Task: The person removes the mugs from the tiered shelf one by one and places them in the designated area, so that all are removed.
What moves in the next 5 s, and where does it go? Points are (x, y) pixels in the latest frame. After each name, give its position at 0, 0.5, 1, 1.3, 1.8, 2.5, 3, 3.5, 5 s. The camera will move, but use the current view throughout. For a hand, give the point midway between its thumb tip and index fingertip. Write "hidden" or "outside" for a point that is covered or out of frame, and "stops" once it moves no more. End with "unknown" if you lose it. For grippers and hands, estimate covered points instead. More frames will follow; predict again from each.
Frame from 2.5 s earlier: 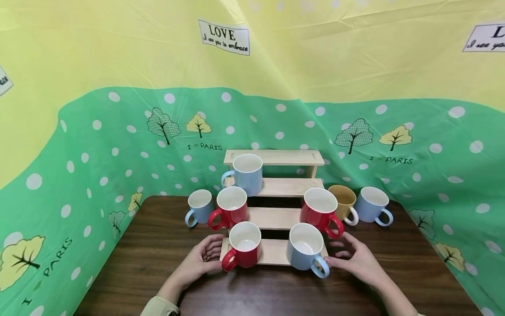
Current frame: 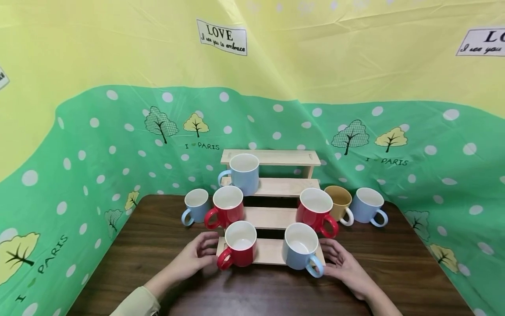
left hand: (224, 246) (191, 206) (198, 168) (213, 161) (233, 157) (246, 162) (249, 163) (252, 166) (258, 162)

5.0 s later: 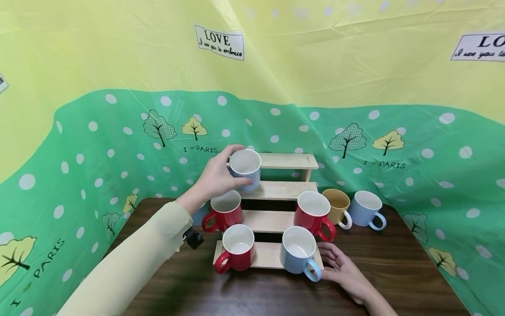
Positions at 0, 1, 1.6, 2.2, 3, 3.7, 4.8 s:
light blue mug: (245, 170) (230, 159) (198, 148) (168, 149) (156, 170) (163, 183) (166, 198)
left hand: (256, 164) (240, 152) (209, 141) (176, 141) (162, 160) (167, 176) (171, 191)

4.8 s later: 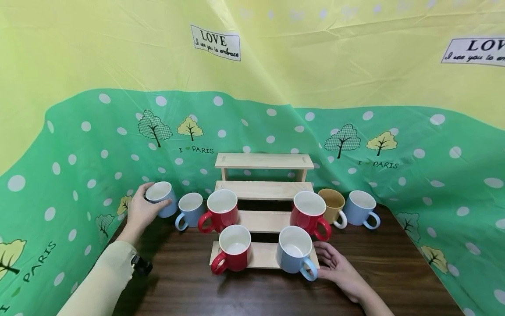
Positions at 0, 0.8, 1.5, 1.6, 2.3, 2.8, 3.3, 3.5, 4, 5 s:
left hand: (166, 192) (168, 199) (167, 202) (167, 202) (165, 193) (164, 184) (172, 180) (176, 179) (181, 178) (215, 194)

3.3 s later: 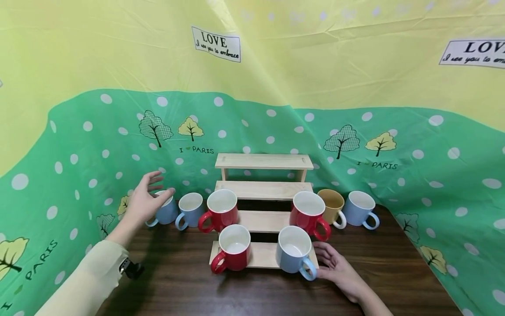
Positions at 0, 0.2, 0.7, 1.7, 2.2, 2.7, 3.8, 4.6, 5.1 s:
left hand: (172, 180) (177, 179) (181, 178) (215, 194) (222, 197) (227, 200) (232, 203) stops

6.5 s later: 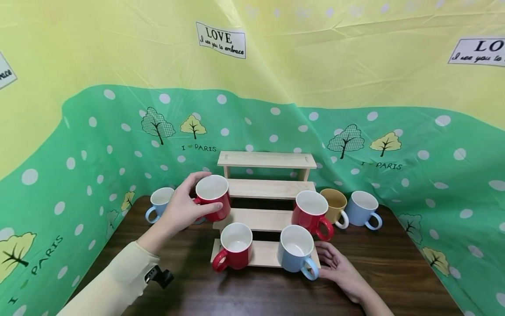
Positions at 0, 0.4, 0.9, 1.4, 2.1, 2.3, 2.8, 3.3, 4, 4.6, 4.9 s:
red mug: (213, 197) (208, 196) (200, 199) (192, 205) (185, 213) (182, 216) (176, 223) (175, 231) (172, 235) stops
left hand: (222, 189) (216, 187) (209, 191) (200, 198) (192, 206) (189, 209) (184, 217) (183, 226) (180, 230) stops

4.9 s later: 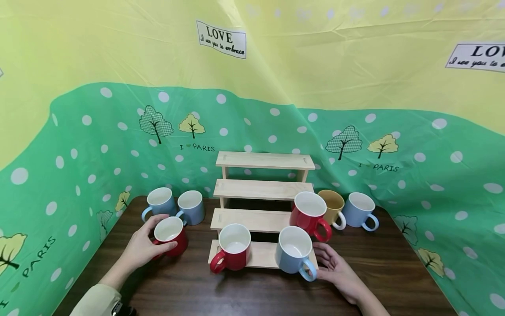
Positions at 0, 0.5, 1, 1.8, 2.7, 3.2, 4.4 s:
left hand: (178, 230) (177, 226) (175, 219) (206, 227) (215, 234) (219, 241) (221, 252)

